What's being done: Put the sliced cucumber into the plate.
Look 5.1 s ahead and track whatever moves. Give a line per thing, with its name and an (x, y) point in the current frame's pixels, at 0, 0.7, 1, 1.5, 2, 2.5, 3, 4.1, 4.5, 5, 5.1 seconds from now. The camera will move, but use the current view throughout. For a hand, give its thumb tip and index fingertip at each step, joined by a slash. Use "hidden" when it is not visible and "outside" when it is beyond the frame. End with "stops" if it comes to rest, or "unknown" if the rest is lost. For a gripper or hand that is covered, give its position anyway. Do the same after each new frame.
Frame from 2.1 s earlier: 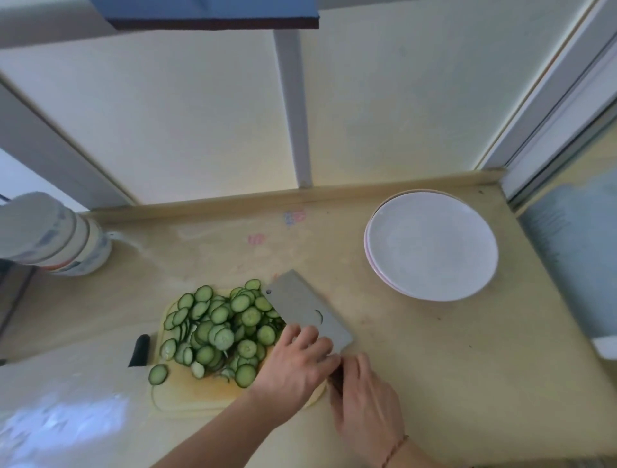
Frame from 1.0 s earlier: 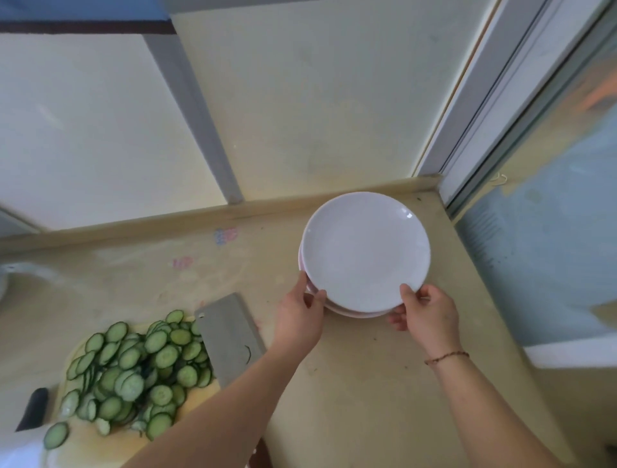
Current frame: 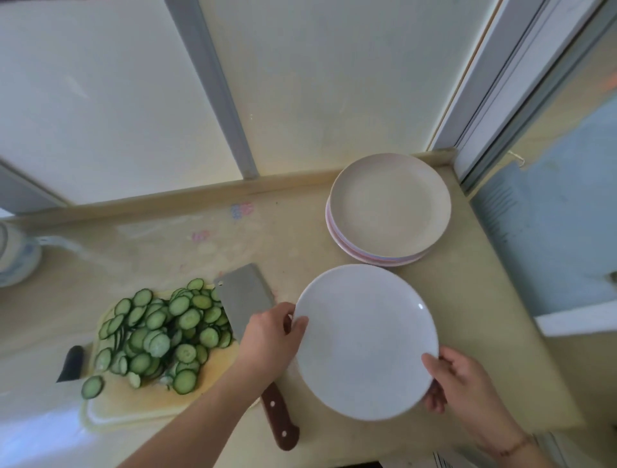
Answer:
cleaver with wooden handle: (251, 314) (260, 331) (265, 325) (290, 340) (275, 324) (250, 361) (250, 367) (391, 392) (409, 393) (433, 382) (432, 382)
bunch of cucumber slices: (201, 317) (201, 317) (201, 317) (201, 317) (201, 317) (198, 336) (202, 340) (347, 340) (367, 343) (357, 353) (356, 353)
left hand: (302, 313)/(296, 323) (219, 340)/(224, 321) (208, 341)/(209, 307) (212, 344)/(218, 305) (213, 338)/(215, 300) (217, 348)/(214, 310) (227, 367)/(235, 322) (371, 379)/(381, 331) (384, 378)/(390, 346) (406, 328)/(411, 293) (401, 325)/(407, 294)
right hand: (425, 360)/(418, 367) (227, 424)/(269, 411) (234, 395)/(258, 378) (288, 409)/(278, 434) (284, 378)/(285, 405) (253, 400)/(253, 422) (255, 404)/(251, 435) (418, 451)/(406, 458) (438, 445)/outside (496, 459)/(478, 461) (495, 459)/(481, 462)

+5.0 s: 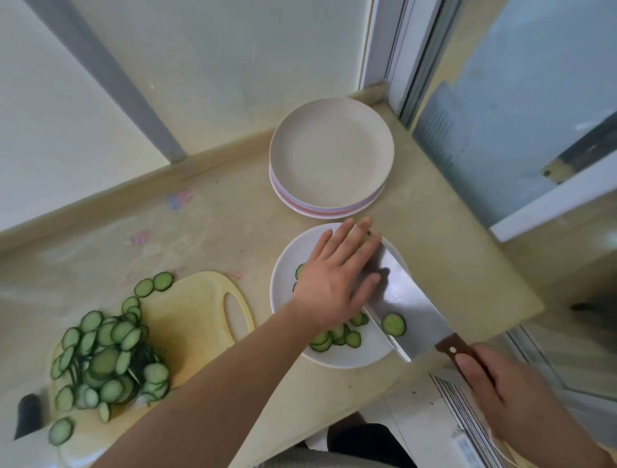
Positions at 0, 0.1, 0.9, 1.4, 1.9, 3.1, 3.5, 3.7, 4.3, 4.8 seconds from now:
cleaver with wooden handle: (411, 312) (410, 312) (421, 298) (337, 316) (252, 335) (178, 374) (201, 369) (208, 362) (223, 351) (280, 337)
bunch of cucumber slices: (135, 362) (135, 362) (135, 362) (135, 362) (135, 362) (144, 366) (165, 360) (172, 354) (188, 345) (241, 321)
left hand: (374, 269)/(372, 234) (370, 268)/(370, 237) (369, 302)/(369, 281) (368, 333)/(378, 325) (152, 337)/(137, 307) (181, 370)/(169, 333) (200, 365)/(190, 331) (206, 359)/(195, 325) (222, 346)/(211, 314) (278, 331)/(270, 292)
right hand: (477, 361)/(463, 368) (476, 361)/(466, 368) (489, 356)/(470, 370) unknown

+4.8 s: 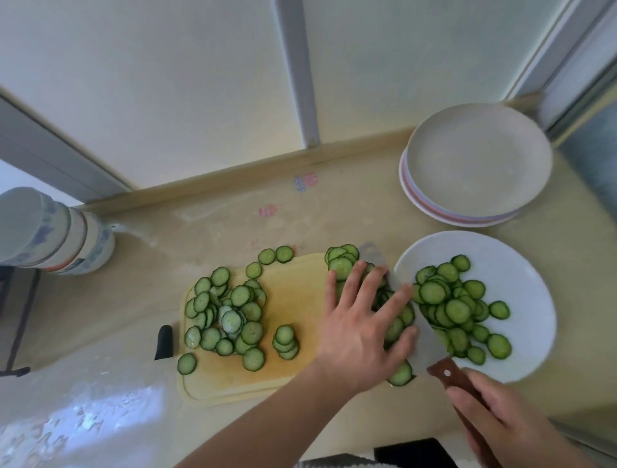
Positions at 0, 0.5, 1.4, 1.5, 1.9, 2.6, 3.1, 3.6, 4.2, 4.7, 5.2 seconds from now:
cleaver with wooden handle: (417, 333) (549, 343) (581, 338) (586, 344) (614, 357) hidden hidden (342, 329) (305, 331) (282, 337) (309, 335)
bunch of cucumber slices: (371, 307) (490, 303) (470, 297) (471, 301) (473, 312) (464, 309) stops
bunch of cucumber slices: (249, 323) (249, 323) (249, 323) (249, 323) (249, 323) (249, 323) (249, 323) (249, 323) (256, 329) (256, 327) (286, 324)
left hand: (411, 326)/(405, 286) (526, 326)/(523, 298) (521, 350)/(516, 350) (514, 336)/(527, 327) (511, 311)/(498, 292) unknown
right hand: (447, 384)/(430, 377) (587, 402)/(587, 429) outside outside outside unknown

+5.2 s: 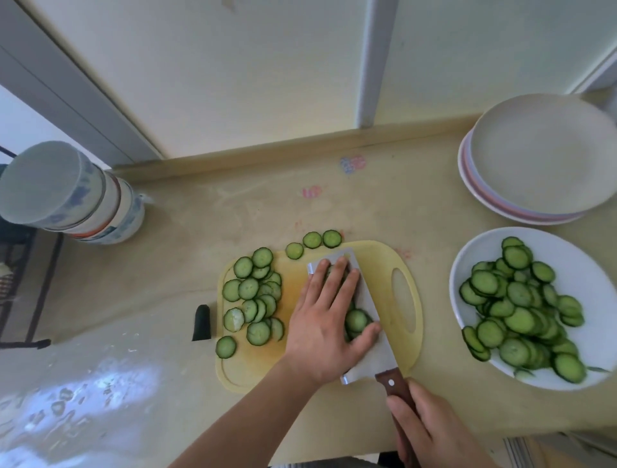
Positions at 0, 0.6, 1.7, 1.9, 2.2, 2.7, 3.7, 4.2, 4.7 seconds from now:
cleaver with wooden handle: (365, 326) (600, 335) outside outside outside outside outside (509, 305) (384, 291)
bunch of cucumber slices: (344, 313) (584, 299) (582, 308) (557, 308) (546, 306) (527, 307) stops
left hand: (374, 318)/(351, 270) outside/(605, 277) outside (603, 330)/(604, 333) outside/(608, 291) (611, 329)/(597, 304) (574, 327)/(580, 295) (555, 346)/(554, 344) (293, 277)/(277, 241)
right hand: (386, 398)/(382, 404) outside outside outside outside outside outside unknown

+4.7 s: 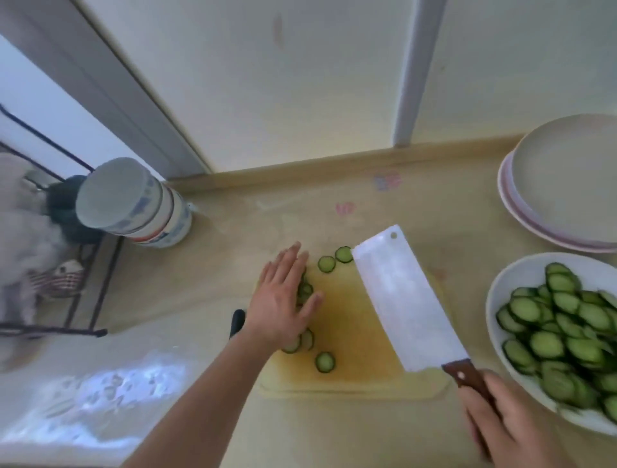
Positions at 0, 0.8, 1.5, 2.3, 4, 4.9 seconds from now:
cleaver with wooden handle: (413, 311) (358, 307) (331, 321) (440, 333) (511, 344) (361, 347)
bunch of cucumber slices: (297, 307) (297, 307) (293, 308) (401, 303) (597, 329) hidden
small bunch of cucumber slices: hidden hidden hidden (287, 334) (287, 334) (306, 332)
left hand: (322, 290)/(308, 255) (313, 314)/(294, 278) (319, 312)/(302, 273) (421, 312)/(410, 270) (423, 325)/(427, 320) (303, 331)/(290, 304)
right hand: (458, 391)/(458, 393) (400, 363)/(406, 382) (361, 364)/(376, 378) (486, 393)/(471, 399) (569, 417)/(543, 382) (399, 420)/(405, 418)

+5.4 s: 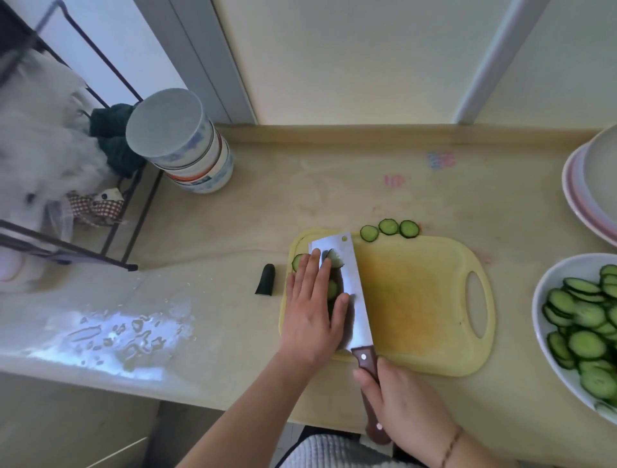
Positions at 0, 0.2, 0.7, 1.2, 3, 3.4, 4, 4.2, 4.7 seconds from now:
cleaver with wooden handle: (348, 304) (349, 303) (347, 302) (346, 310) (358, 315) (380, 314) hidden hidden hidden
small bunch of cucumber slices: (326, 285) (325, 287) (323, 286) (321, 289) (330, 293) (347, 290) hidden hidden hidden
left hand: (341, 288)/(324, 258) (336, 286)/(315, 260) (334, 285)/(316, 262) (340, 290)/(324, 264) (343, 304)/(316, 271) (381, 312)/(358, 273) unknown
right hand: (354, 361)/(379, 386) (358, 363)/(380, 385) (359, 360)/(379, 378) (373, 367)/(375, 371) (397, 368)/(399, 379) (412, 370)/(413, 383) unknown

